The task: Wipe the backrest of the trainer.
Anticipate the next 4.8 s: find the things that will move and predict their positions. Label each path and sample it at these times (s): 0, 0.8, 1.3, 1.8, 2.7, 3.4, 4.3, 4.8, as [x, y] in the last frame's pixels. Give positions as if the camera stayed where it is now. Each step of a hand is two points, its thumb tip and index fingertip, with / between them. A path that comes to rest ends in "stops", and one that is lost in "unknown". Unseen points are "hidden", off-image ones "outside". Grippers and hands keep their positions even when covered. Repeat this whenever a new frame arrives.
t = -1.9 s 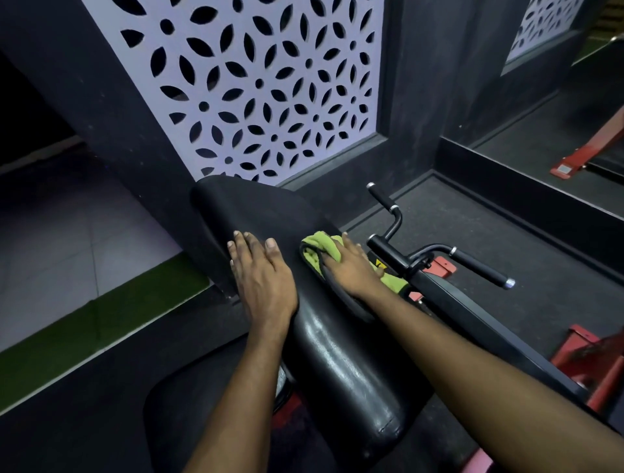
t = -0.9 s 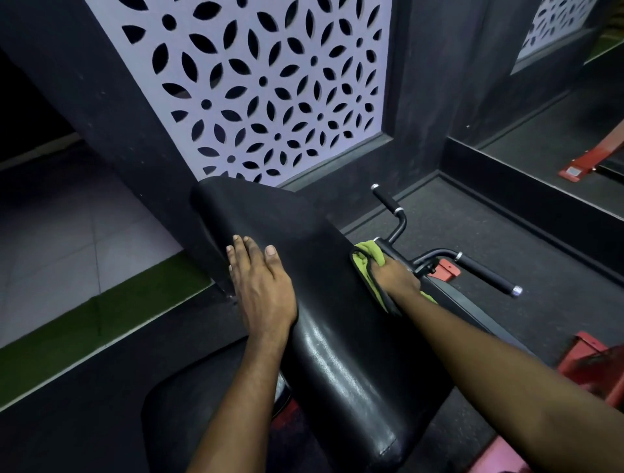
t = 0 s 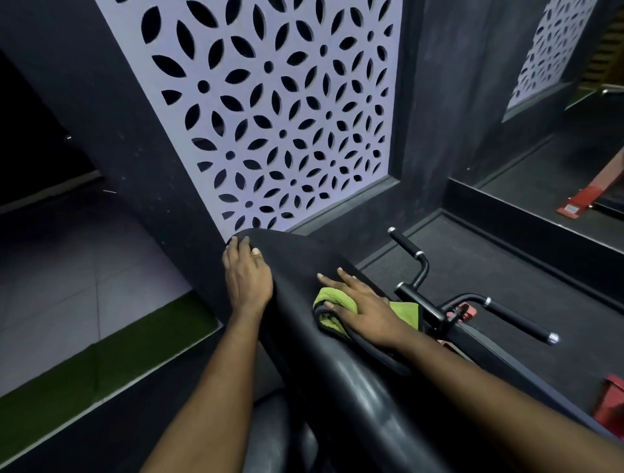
green and black cleaning cloth: [359, 320] [286, 238] [301, 242] [310, 242] [343, 264] [318, 249] [400, 309] [366, 233]
left hand: [251, 249]/[241, 236] [243, 243]/[234, 228] [245, 245]/[236, 228] [245, 242]/[234, 226] [245, 242]/[233, 226] [246, 243]/[235, 226] [257, 227]/[261, 214] [348, 203]/[339, 188]
right hand: [323, 303]/[318, 274] [260, 218]/[268, 214] [279, 222]/[291, 223] [296, 225]/[305, 220] [339, 258]/[342, 261] [294, 237]/[306, 230] [383, 271]/[382, 280] [398, 179]/[386, 176]

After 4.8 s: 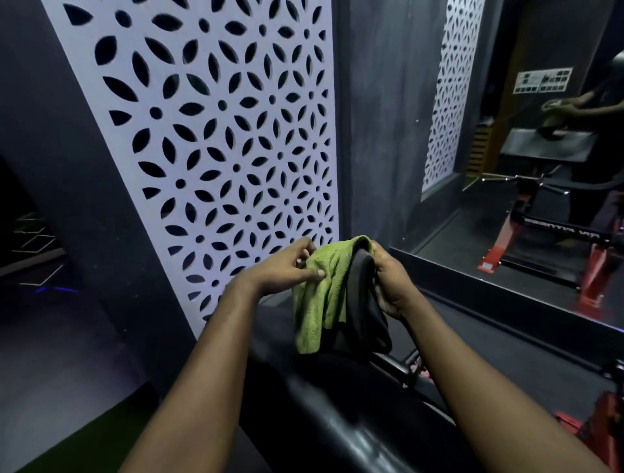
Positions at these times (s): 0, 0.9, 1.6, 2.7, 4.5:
green and black cleaning cloth: [339, 295] [297, 297] [337, 327] [316, 347] [356, 359]
left hand: [325, 272]/[316, 262] [302, 249]/[299, 241] [290, 293]/[277, 297] [243, 319]/[241, 312] [246, 316]/[235, 307]
right hand: [357, 252]/[348, 251] [338, 280]/[340, 266] [339, 277]/[344, 266] [322, 341]/[313, 331] [346, 348]/[354, 355]

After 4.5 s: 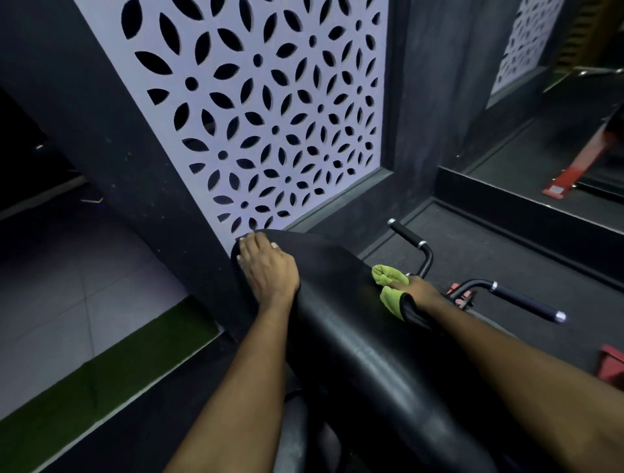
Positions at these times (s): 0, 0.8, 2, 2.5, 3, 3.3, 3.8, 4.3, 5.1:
green and black cleaning cloth: [398, 295] [279, 262] [319, 316] outside [345, 362] outside [295, 335] [238, 291] [225, 278]
left hand: [273, 247]/[261, 236] [237, 231]/[250, 238] [248, 248]/[257, 234] [254, 250]/[261, 235] [255, 245]/[257, 239] [255, 238]/[256, 240] [240, 235]/[251, 243] [242, 233]/[260, 240] [252, 237]/[253, 239]
right hand: [387, 284]/[396, 291] [234, 261]/[252, 233] [279, 312]/[297, 270] [415, 427]/[469, 426] [299, 334]/[340, 312] [443, 431]/[501, 448] [282, 291]/[315, 299] [241, 262]/[266, 281] [228, 260]/[245, 281]

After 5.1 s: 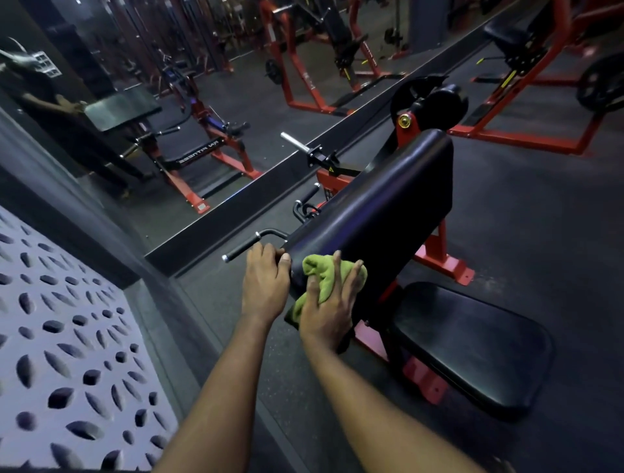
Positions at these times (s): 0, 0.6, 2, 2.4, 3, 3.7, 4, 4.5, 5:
green and black cleaning cloth: [330, 285] [355, 284] [351, 307] [335, 274] [339, 264] [369, 249] [352, 264] [379, 268] [392, 264]
left hand: [284, 255]/[283, 262] [281, 254]/[282, 262] [280, 257]/[282, 264] [279, 256]/[283, 264] [278, 259]/[280, 263] [296, 238]/[293, 240] stops
right hand: [313, 273]/[336, 253] [362, 259]/[382, 262] [365, 283]/[373, 291] [315, 254]/[339, 233] [314, 250]/[336, 227] [375, 229]/[397, 229] [355, 250]/[381, 241] [390, 249]/[399, 259] [405, 242]/[402, 251]

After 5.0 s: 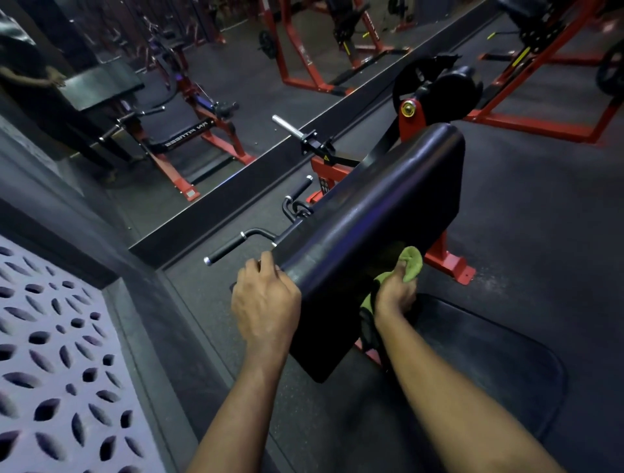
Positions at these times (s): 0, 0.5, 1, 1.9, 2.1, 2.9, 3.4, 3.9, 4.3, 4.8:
green and black cleaning cloth: [390, 283] [360, 249] [363, 236] [385, 239] [411, 223] [379, 284] [409, 265] [410, 257] [417, 226] [428, 170]
left hand: [275, 270]/[272, 269] [286, 246]/[281, 248] [287, 242]/[289, 245] [295, 243]/[292, 247] [298, 240]/[293, 244] [300, 242]/[293, 247] [342, 206]/[331, 219] [343, 205]/[334, 218] [343, 205]/[334, 218] [342, 207]/[331, 214]
right hand: [405, 260]/[401, 267] [346, 225]/[372, 203] [324, 229]/[338, 201] [391, 217]/[417, 217] [421, 202]/[432, 218] [388, 270]/[408, 271] [423, 241]/[424, 250] [421, 237]/[429, 238] [422, 213]/[437, 208] [423, 152]/[440, 139]

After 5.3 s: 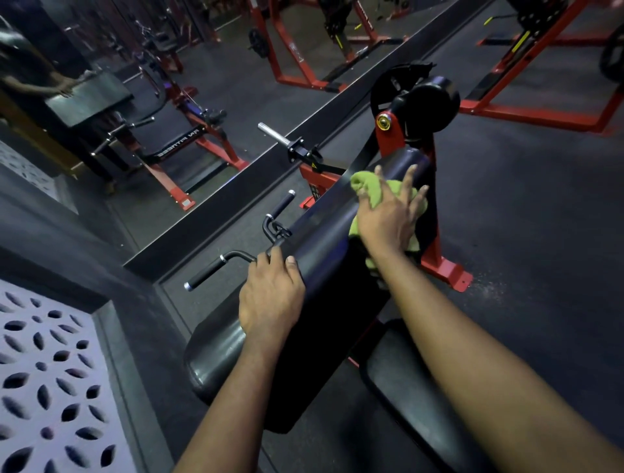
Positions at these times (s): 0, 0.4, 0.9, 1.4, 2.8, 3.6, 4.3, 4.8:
green and black cleaning cloth: [385, 210] [405, 181] [430, 211] [390, 257] [439, 211] [437, 173] [438, 201] [430, 250]
left hand: [289, 258]/[281, 264] [287, 254]/[280, 260] [340, 216]/[330, 222] [340, 215]/[331, 222] [397, 170]/[375, 173] [400, 169]/[377, 175] stops
right hand: [361, 194]/[375, 172] [398, 161]/[417, 144] [437, 188]/[448, 195] [392, 244]/[413, 239] [433, 181]/[422, 190] [431, 152]/[423, 152] [435, 181]/[429, 179] [443, 232]/[421, 241]

